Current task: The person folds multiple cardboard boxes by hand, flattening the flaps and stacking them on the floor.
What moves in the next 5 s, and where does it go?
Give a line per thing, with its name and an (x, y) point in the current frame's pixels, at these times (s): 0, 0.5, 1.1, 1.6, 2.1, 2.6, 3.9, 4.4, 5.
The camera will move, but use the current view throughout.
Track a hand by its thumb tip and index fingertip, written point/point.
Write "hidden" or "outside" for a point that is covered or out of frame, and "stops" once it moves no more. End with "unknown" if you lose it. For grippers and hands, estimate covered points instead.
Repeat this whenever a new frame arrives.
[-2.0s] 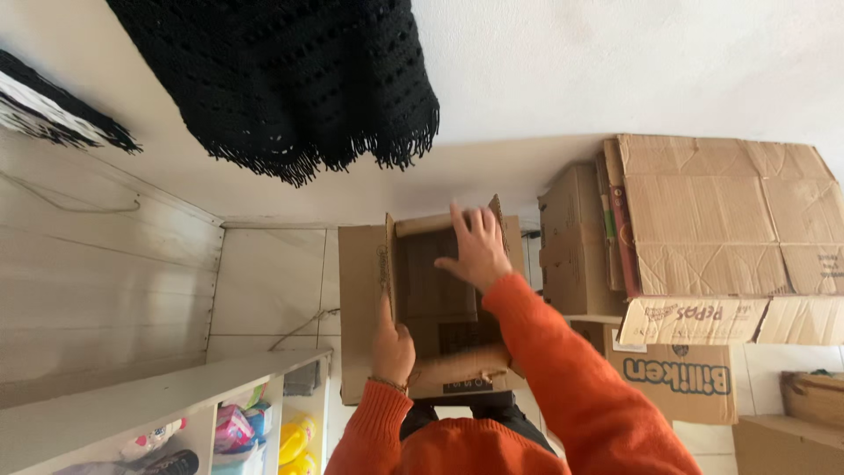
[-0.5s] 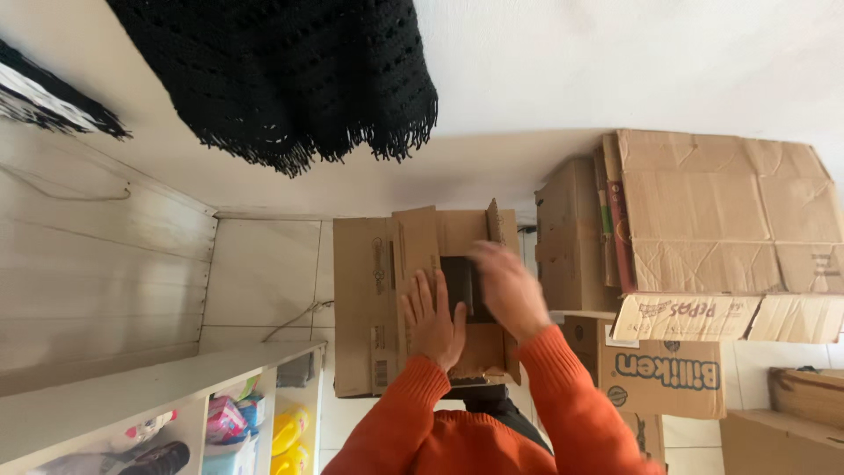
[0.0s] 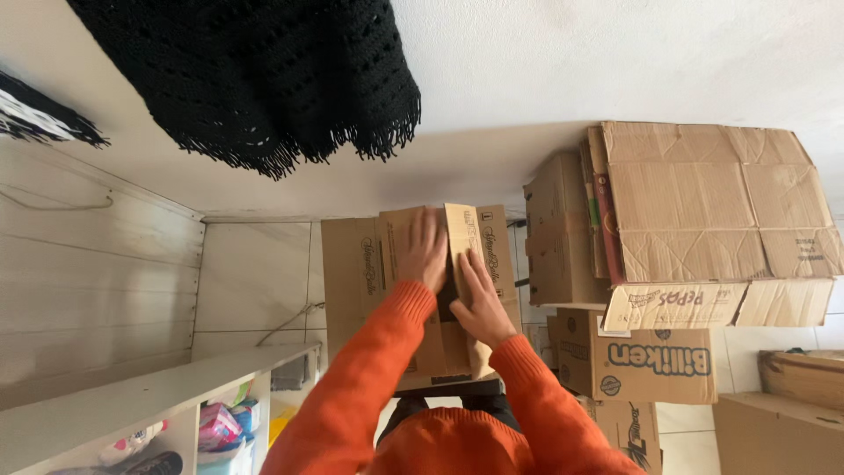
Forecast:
small brown cardboard box with white label: (439, 290) (444, 287) (436, 290) (437, 287) (440, 289) (443, 288) (441, 289) (438, 288) (460, 274)
left hand: (438, 266)/(439, 234) (447, 213)/(440, 207) (463, 239)/(447, 214) (439, 348)/(427, 298) (430, 321)/(417, 284) (438, 317)/(441, 266) (438, 331)/(385, 291) (437, 324)/(387, 292) (382, 268)/(380, 271)
right hand: (453, 305)/(458, 253) (484, 303)/(476, 254) (453, 334)/(439, 304) (451, 336)/(435, 315) (451, 353)/(469, 355) (448, 350)/(445, 322) (447, 319)/(481, 274) (448, 317)/(483, 281) (527, 276)/(507, 275)

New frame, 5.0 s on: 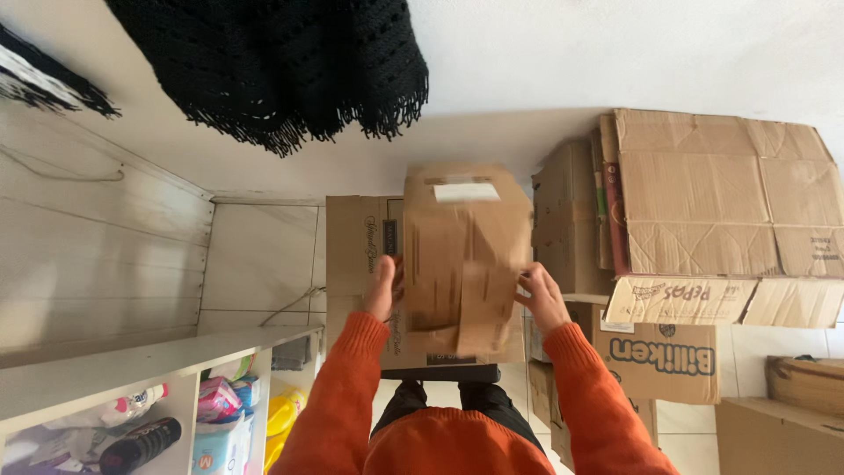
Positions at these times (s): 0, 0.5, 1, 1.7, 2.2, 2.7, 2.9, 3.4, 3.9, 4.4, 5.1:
small brown cardboard box with white label: (464, 261) (458, 257) (441, 277) (439, 291) (440, 280) (452, 281) (450, 282) (448, 287) (459, 282) (455, 284) (443, 290)
left hand: (386, 251)/(385, 256) (430, 277)/(399, 258) (399, 309)/(383, 286) (421, 353)/(394, 314) (404, 328)/(393, 299) (443, 330)/(428, 288) (452, 344)/(437, 301) (452, 287)/(440, 251) (466, 247)/(460, 223) (472, 215)/(461, 215) (418, 327)/(439, 291)
right hand: (531, 266)/(512, 265) (499, 280)/(509, 258) (472, 262)/(493, 219) (438, 260)/(447, 237) (448, 309)/(472, 239) (446, 299)/(469, 257) (452, 291)/(460, 265) (481, 264)/(492, 225) (488, 284)/(491, 238) (478, 289)/(461, 254) (444, 342)/(442, 292)

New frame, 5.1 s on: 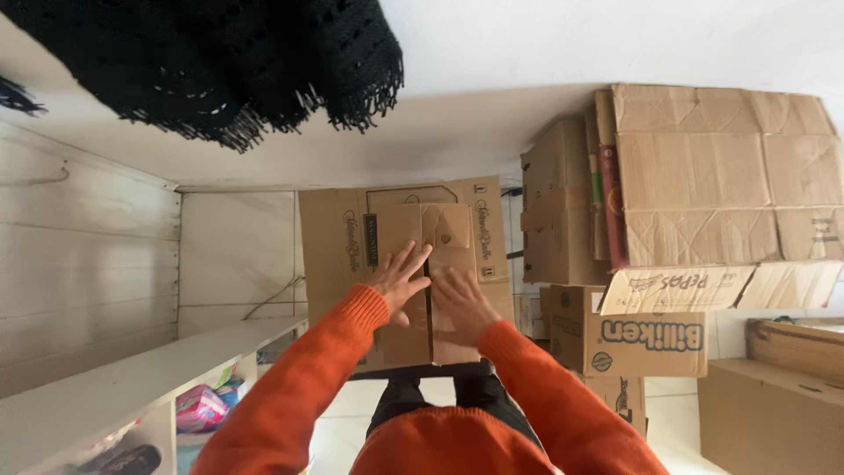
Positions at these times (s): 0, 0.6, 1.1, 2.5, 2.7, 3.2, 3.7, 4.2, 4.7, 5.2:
small brown cardboard box with white label: (429, 282) (435, 283) (429, 286) (430, 274) (423, 252) (460, 297) (570, 438) (688, 471) (664, 430) (673, 424)
left hand: (404, 324)/(424, 284) (419, 317)/(415, 278) (420, 317)/(414, 283) (425, 307)/(376, 285) (420, 303)/(370, 280) (433, 290)/(402, 279) (538, 397)/(476, 366) (636, 466)/(619, 409) (612, 404)/(627, 385) (627, 418)/(638, 395)
right hand: (431, 337)/(428, 285) (437, 332)/(433, 315) (429, 367)/(445, 357) (444, 309)/(473, 280) (461, 300)/(475, 275) (506, 311)/(502, 293) (642, 432)/(574, 421) outside (620, 451)/(638, 460) (622, 432)/(632, 440)

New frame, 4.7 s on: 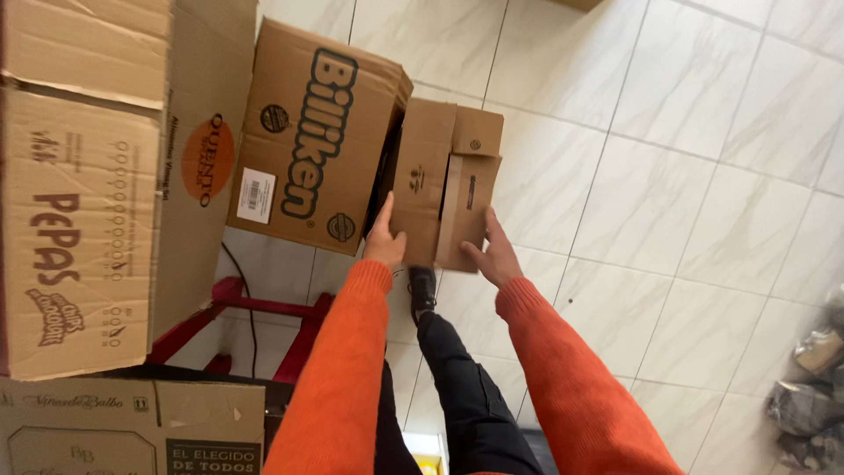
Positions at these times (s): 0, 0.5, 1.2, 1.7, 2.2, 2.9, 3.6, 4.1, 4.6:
larger creased plain cardboard box: (7, 172) (7, 172) (7, 172) (7, 172) outside outside outside outside outside
left hand: (401, 235)/(393, 193) (414, 235)/(399, 197) (187, 320)/(169, 299) (113, 281)/(79, 253) (113, 203)/(57, 177) outside outside outside outside
right hand: (461, 242)/(489, 208) (433, 240)/(462, 209) (162, 324)/(150, 303) (152, 262)/(149, 238) (98, 142)/(116, 131) outside/(14, 165) outside outside outside

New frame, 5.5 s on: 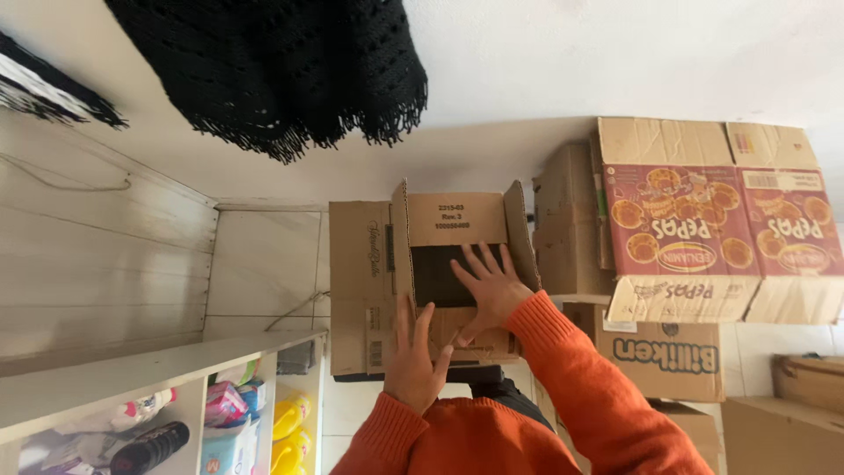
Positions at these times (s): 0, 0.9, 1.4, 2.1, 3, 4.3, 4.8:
larger creased plain cardboard box: (464, 273) (450, 272) (452, 273) (450, 269) (449, 276) (465, 227) (452, 259)
left hand: (452, 347)/(432, 306) (454, 277)/(448, 230) (456, 218)/(452, 208) (454, 198)/(445, 213) (438, 282)/(416, 254) (379, 273)/(389, 272) (398, 285)/(387, 266)
right hand: (460, 348)/(451, 261) (458, 289)/(479, 244) (493, 295)/(488, 244) (466, 312)/(461, 269) (465, 318)/(461, 314) (548, 271)/(537, 274) (528, 274)/(511, 268)

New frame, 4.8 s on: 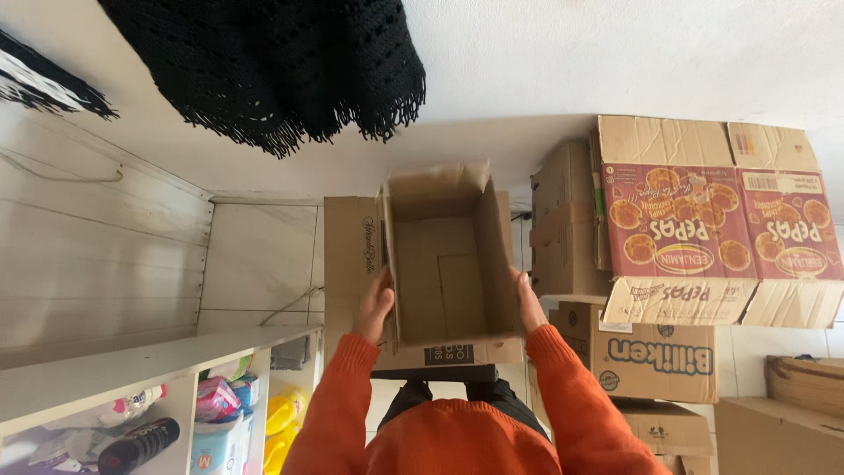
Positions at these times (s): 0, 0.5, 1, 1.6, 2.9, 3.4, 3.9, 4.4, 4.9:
larger creased plain cardboard box: (448, 260) (445, 278) (439, 267) (439, 272) (450, 264) (451, 263) (441, 269) stops
left hand: (393, 285)/(383, 265) (438, 410)/(430, 345) (420, 346)/(395, 335) (400, 322)/(376, 324) (453, 321)/(434, 279) (442, 331)/(437, 276) (402, 341)/(389, 316) (461, 305)/(442, 283) (440, 258)/(455, 216)
right hand: (525, 276)/(508, 269) (500, 299)/(497, 254) (488, 265)/(473, 230) (443, 258)/(464, 229) (467, 291)/(481, 248) (461, 308)/(486, 256) (443, 321)/(476, 265) (469, 322)/(482, 267) (501, 318)/(496, 269)

